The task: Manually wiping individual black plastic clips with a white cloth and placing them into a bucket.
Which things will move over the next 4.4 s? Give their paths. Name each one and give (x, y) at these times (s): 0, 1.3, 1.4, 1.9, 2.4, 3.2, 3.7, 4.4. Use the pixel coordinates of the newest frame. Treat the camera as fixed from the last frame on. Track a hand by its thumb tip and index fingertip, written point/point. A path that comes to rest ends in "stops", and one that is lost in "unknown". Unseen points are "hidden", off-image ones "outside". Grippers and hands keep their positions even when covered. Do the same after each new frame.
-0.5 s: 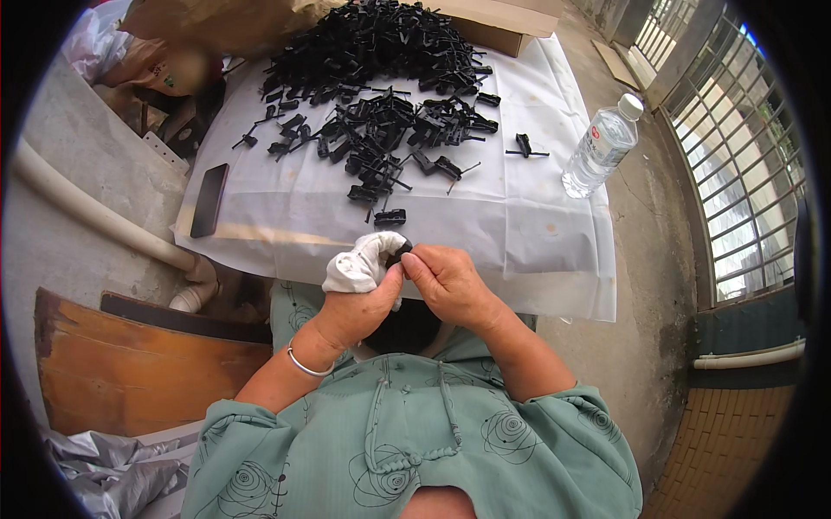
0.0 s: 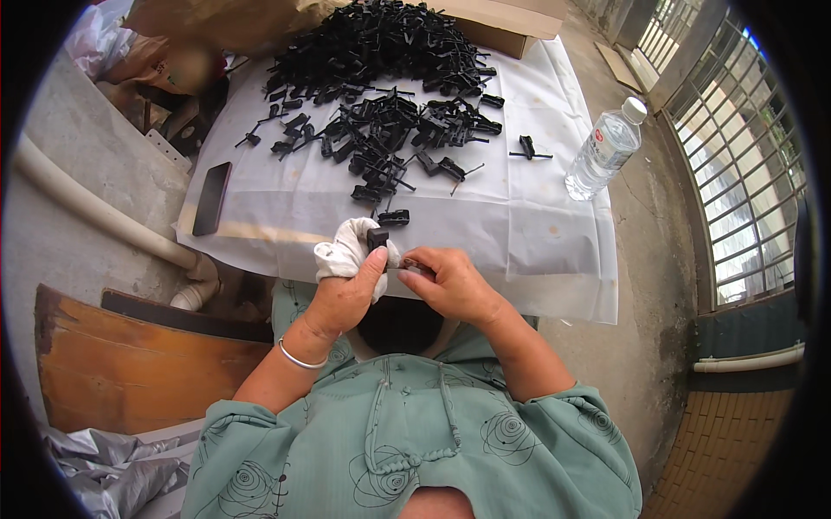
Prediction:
white cloth: (345, 252) (342, 246) (353, 249) (354, 250) (352, 264) (350, 264) (343, 284) (345, 259)
black plastic clip: (393, 218) (399, 231) (398, 245) (396, 240) (386, 251) (375, 261) (371, 283) hidden
black plastic clip: (366, 195) (366, 195) (366, 195) (366, 195) (366, 195) (366, 195) (366, 195) (384, 247)
left hand: (383, 250)/(382, 233) (376, 247)/(383, 227) (386, 255)/(393, 232) (392, 257)/(397, 236) (389, 261)/(388, 238) (381, 273)/(391, 250) (377, 288)/(375, 265) (385, 266)/(390, 248)
right hand: (406, 270)/(409, 265) (409, 241)/(413, 221) (409, 253)/(409, 231) (397, 242)/(409, 242) (392, 250)/(394, 269) (391, 270)/(400, 276) (393, 270)/(401, 274) (392, 251)/(401, 258)

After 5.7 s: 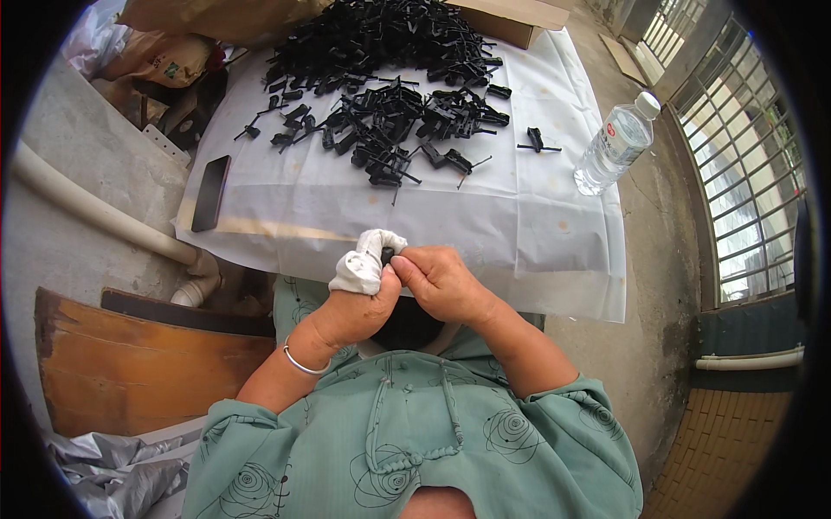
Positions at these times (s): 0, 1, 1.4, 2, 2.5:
white cloth: (362, 263) (362, 269) (339, 248) (343, 255) (356, 270)
black plastic clip: (388, 257) (397, 285) (388, 257) (388, 254) (397, 269)
left hand: (390, 268)/(398, 247) (406, 297)/(414, 269) (393, 261)/(398, 238) (387, 255)/(390, 229) (398, 278)/(403, 247)
right hand: (392, 265)/(404, 276) (429, 264)/(439, 274) (412, 265)/(420, 259) (400, 271)/(410, 263) (402, 253)/(419, 248)

